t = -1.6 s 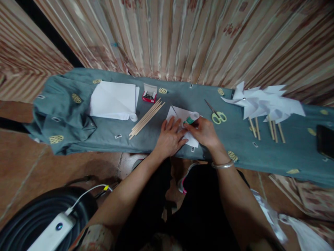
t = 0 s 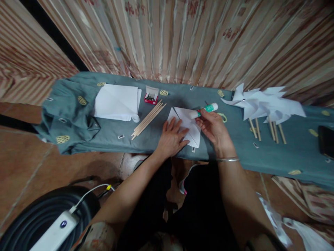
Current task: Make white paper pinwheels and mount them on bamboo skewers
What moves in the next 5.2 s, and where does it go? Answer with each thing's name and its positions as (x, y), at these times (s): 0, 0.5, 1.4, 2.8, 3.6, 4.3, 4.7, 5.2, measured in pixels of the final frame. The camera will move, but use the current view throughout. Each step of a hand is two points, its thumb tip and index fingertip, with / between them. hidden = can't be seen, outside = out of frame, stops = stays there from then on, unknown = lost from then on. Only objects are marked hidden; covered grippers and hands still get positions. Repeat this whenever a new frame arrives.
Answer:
green and white glue stick: (208, 109) (199, 112) (187, 120) (165, 124) (137, 119) stops
white glue stick cap: (136, 118) (136, 119) (167, 131) (153, 131) (129, 126) stops
white slit paper square (pinwheel): (184, 125) (184, 125) (184, 125) (184, 125) (174, 130) (174, 127) stops
left hand: (189, 142)/(189, 130) (137, 125)/(135, 115) (169, 136)/(169, 129) (159, 133)/(155, 129) (173, 150)/(177, 143) (174, 144)/(176, 144) (174, 144)/(175, 137) (173, 145)/(176, 139)
right hand: (200, 111)/(199, 115) (197, 111)/(195, 112) (189, 121)/(186, 120) (175, 131)/(172, 130) (188, 146)/(179, 141) (183, 144)/(181, 140) (178, 138)/(179, 139) (178, 134)/(178, 137)

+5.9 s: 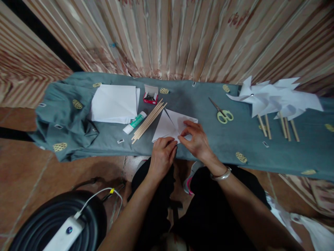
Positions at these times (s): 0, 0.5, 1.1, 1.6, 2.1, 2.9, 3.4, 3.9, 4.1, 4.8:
white slit paper square (pinwheel): (175, 128) (175, 128) (174, 128) (174, 128) (179, 128) (177, 128) (176, 128) (179, 129) (188, 135) (187, 133)
left hand: (176, 147)/(179, 142) (176, 147)/(178, 142) (175, 146)/(178, 143) (174, 146)/(178, 143) (168, 140)/(174, 137) (172, 150)/(178, 147) (180, 150)/(182, 144) (186, 148)/(186, 149) (193, 156)/(194, 155) (189, 155)/(192, 148)
right hand: (179, 136)/(181, 137) (180, 136)/(176, 134) (178, 133)/(174, 131) (192, 120)/(190, 110) (202, 134)/(198, 128) (198, 131)/(195, 121) (196, 138)/(189, 132) (204, 137)/(198, 132) (209, 144)/(201, 136) (191, 143)/(191, 142)

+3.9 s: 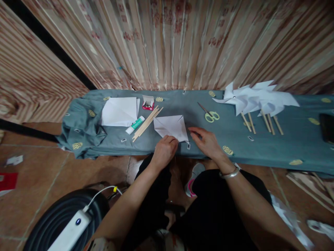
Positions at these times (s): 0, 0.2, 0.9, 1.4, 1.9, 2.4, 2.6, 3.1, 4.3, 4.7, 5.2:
white slit paper square (pinwheel): (171, 128) (179, 133) stops
left hand: (177, 144)/(179, 145) (183, 150)/(185, 149) (180, 149)/(182, 143) (180, 151)/(183, 145) (179, 150)/(183, 146) (180, 150)/(183, 146) (179, 150)/(184, 146) (179, 151)/(184, 147) (166, 142)/(172, 140) (169, 142)/(175, 137) (178, 148)/(180, 146)
right hand: (192, 134)/(187, 130) (197, 139)/(190, 134) (182, 140)/(182, 139) (180, 138)/(180, 139) (180, 138)/(181, 137) (180, 138)/(178, 138) (180, 139)/(177, 138) (182, 137)/(176, 141) (194, 132)/(189, 131) (195, 141)/(190, 140) (193, 144)/(183, 140)

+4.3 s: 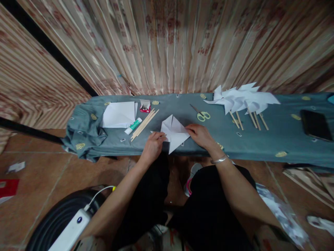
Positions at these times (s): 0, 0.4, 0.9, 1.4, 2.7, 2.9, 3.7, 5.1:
left hand: (162, 141)/(168, 139) (164, 140)/(170, 135) (173, 145)/(175, 143) (172, 145)/(174, 144) stops
right hand: (188, 130)/(183, 130) (188, 138)/(183, 138) (187, 142)/(178, 138) (173, 137)/(172, 138) (172, 136)/(171, 135) (172, 136)/(171, 136) (172, 136)/(171, 135) (176, 138)/(168, 137)

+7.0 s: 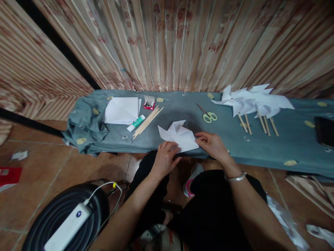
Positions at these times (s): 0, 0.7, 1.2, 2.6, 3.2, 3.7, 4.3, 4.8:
white slit paper square (pinwheel): (177, 135) (177, 131) (176, 131) (175, 130) stops
left hand: (178, 155)/(180, 149) (171, 145)/(173, 144) (172, 147)/(174, 144) (174, 150)/(178, 142) (174, 150)/(178, 142) (174, 150)/(178, 143) (173, 150)/(177, 142) (164, 167)/(169, 156)
right hand: (196, 140)/(193, 136) (185, 146)/(183, 141) (184, 137)/(181, 137) (179, 133)/(178, 134) (179, 133)/(178, 134) (178, 134)/(176, 135) (180, 137)/(173, 135) (179, 137)/(175, 134)

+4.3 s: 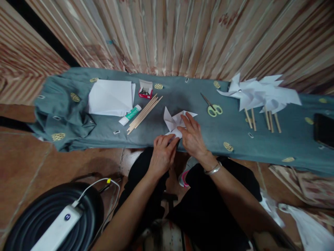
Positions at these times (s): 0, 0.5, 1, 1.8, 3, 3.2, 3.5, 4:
left hand: (175, 147)/(180, 138) (165, 167)/(171, 156) (163, 173)/(169, 163) stops

